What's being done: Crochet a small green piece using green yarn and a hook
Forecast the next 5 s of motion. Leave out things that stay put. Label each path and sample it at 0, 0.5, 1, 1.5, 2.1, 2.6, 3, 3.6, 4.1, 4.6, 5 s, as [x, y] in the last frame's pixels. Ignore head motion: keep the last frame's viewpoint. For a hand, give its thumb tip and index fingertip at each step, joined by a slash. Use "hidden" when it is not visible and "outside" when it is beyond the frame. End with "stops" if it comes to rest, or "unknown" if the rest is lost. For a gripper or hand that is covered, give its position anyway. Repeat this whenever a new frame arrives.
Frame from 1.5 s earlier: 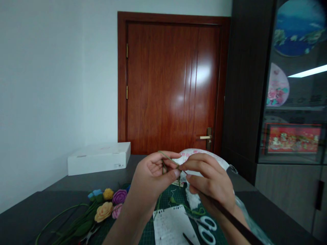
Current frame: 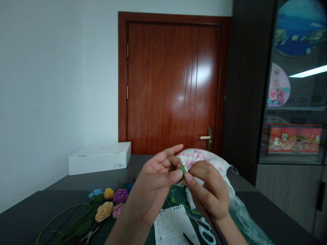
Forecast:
crochet hook with dark red handle: [203, 208] [205, 159] [210, 155] [217, 196] [195, 204] [207, 172] [194, 158] [212, 183] [199, 159] [208, 157] [216, 169]
small green crochet piece with yarn: [182, 171] [184, 176] [182, 168] [180, 168] [178, 164] [174, 165] [177, 173] [183, 172] [180, 171] [178, 167] [177, 167]
left hand: [186, 171]/[182, 146] [185, 177]/[187, 154] [185, 171]/[181, 156] [183, 167]/[178, 151] [182, 166]/[174, 147] [177, 166]/[174, 148] [181, 176]/[180, 154] [186, 176]/[187, 153] [184, 176]/[184, 158] [182, 171]/[179, 155] [181, 170]/[178, 156]
right hand: [186, 175]/[186, 178] [203, 156]/[197, 164] [203, 156]/[197, 160] [189, 176]/[186, 179] [182, 175]/[180, 178] [188, 167]/[184, 170] [189, 154]/[189, 170] [190, 172]/[190, 175] [196, 157]/[191, 165] [198, 157]/[193, 161] [196, 168]/[191, 169]

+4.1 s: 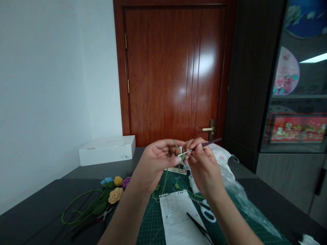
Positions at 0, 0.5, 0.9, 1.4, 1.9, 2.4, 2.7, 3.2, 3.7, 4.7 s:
crochet hook with dark red handle: [200, 146] [208, 144] [215, 153] [205, 177] [191, 179] [195, 144] [202, 177] [205, 147] [208, 144] [209, 175]
left hand: [186, 161]/[185, 146] [184, 157]/[181, 143] [183, 156]/[179, 145] [184, 157]/[181, 146] [182, 151]/[177, 138] [184, 155]/[181, 139] [187, 153]/[180, 136] [186, 159]/[188, 143] [185, 156]/[183, 142] [187, 155]/[181, 139]
right hand: [196, 144]/[192, 151] [198, 145]/[194, 148] [197, 154]/[192, 155] [184, 161]/[181, 162] [184, 160]/[181, 161] [190, 142]/[190, 154] [187, 156]/[188, 158] [205, 144]/[198, 153] [198, 144]/[194, 147] [190, 159]/[188, 161]

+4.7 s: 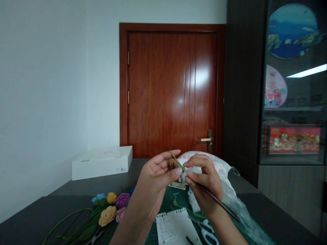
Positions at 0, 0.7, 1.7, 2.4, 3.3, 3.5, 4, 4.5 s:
crochet hook with dark red handle: [208, 193] [195, 159] [200, 162] [211, 158] [197, 199] [203, 195] [192, 161] [214, 171]
small green crochet piece with yarn: [183, 169] [181, 170] [182, 171] [181, 169] [183, 168] [180, 166] [182, 174] [186, 178]
left hand: [185, 170]/[179, 153] [182, 167]/[169, 141] [184, 170]/[173, 141] [184, 169]/[173, 146] [184, 168]/[172, 148] [181, 166]/[165, 141] [184, 174]/[173, 142] [190, 181]/[186, 151]
right hand: [189, 174]/[187, 177] [191, 155]/[189, 169] [194, 162]/[189, 168] [201, 159]/[197, 162] [187, 174]/[184, 178] [188, 174]/[183, 175] [190, 157]/[189, 170] [204, 171]/[199, 173]

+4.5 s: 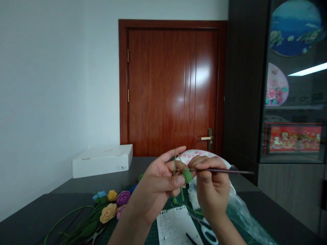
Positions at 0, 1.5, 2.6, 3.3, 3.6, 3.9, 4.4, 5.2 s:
crochet hook with dark red handle: [215, 170] [216, 189] [209, 169] [203, 160] [210, 157] [214, 156] [216, 202] [203, 196]
small green crochet piece with yarn: [187, 176] [185, 168] [183, 169] [184, 174] [184, 170] [183, 170] [181, 169] [185, 165]
left hand: [191, 180]/[186, 149] [187, 168]/[175, 145] [187, 169]/[176, 141] [186, 176]/[186, 151] [186, 171]/[182, 150] [186, 170]/[182, 151] [182, 168]/[180, 150] [186, 166]/[175, 148]
right hand: [205, 170]/[200, 171] [193, 174]/[190, 174] [190, 166]/[192, 169] [201, 157]/[195, 164] [203, 158]/[196, 161] [207, 158]/[201, 161] [192, 176]/[187, 180] [187, 176]/[186, 179]

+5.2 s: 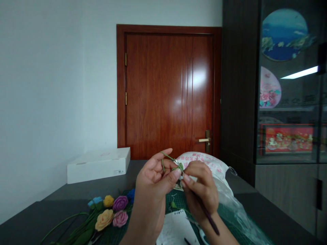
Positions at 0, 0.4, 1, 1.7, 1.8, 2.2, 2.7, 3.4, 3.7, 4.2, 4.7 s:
crochet hook with dark red handle: [198, 198] [205, 166] [202, 209] [199, 163] [202, 164] [204, 159] [207, 204] [217, 171] [193, 162] [213, 183] [201, 162]
small green crochet piece with yarn: [180, 167] [177, 170] [180, 172] [180, 178] [178, 175] [178, 174] [176, 172] [177, 170] [179, 175] [183, 179] [181, 180]
left hand: [182, 168]/[171, 150] [179, 170]/[173, 149] [184, 174]/[178, 151] [182, 178]/[183, 159] [182, 177]/[181, 157] [180, 175]/[179, 158] [179, 173]/[178, 155] [180, 172]/[175, 153] [182, 177]/[179, 154] [187, 181]/[189, 156] [184, 181]/[185, 166]
right hand: [183, 179]/[182, 181] [196, 164]/[191, 169] [183, 176]/[183, 181] [193, 163]/[188, 169] [191, 164]/[187, 168] [199, 159]/[193, 163] [186, 182]/[181, 184] [196, 167]/[191, 171] [188, 159]/[187, 169] [196, 177]/[193, 179] [199, 160]/[193, 169]

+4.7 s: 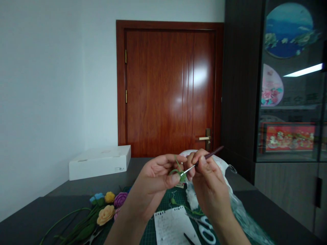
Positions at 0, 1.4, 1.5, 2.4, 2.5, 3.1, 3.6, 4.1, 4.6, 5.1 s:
crochet hook with dark red handle: [202, 160] [213, 212] [218, 206] [224, 192] [224, 192] [224, 181] [229, 193] [222, 204] [227, 198] [214, 192]
small green crochet piece with yarn: [182, 178] [181, 171] [183, 170] [178, 176] [178, 176] [180, 174] [180, 172] [183, 169] [183, 169] [181, 166]
left hand: [185, 178]/[186, 163] [185, 174]/[184, 158] [187, 172]/[185, 157] [181, 166]/[177, 150] [181, 166]/[177, 150] [184, 176]/[178, 146] [186, 175]/[177, 145] [187, 171]/[175, 147] [184, 168]/[175, 149] [184, 168]/[172, 147]
right hand: [200, 158]/[194, 167] [191, 176]/[188, 183] [192, 176]/[190, 181] [195, 188]/[187, 183] [194, 188]/[187, 183] [197, 180]/[189, 177] [197, 183]/[191, 178] [196, 181]/[191, 180] [197, 177]/[196, 177] [189, 176]/[192, 182]

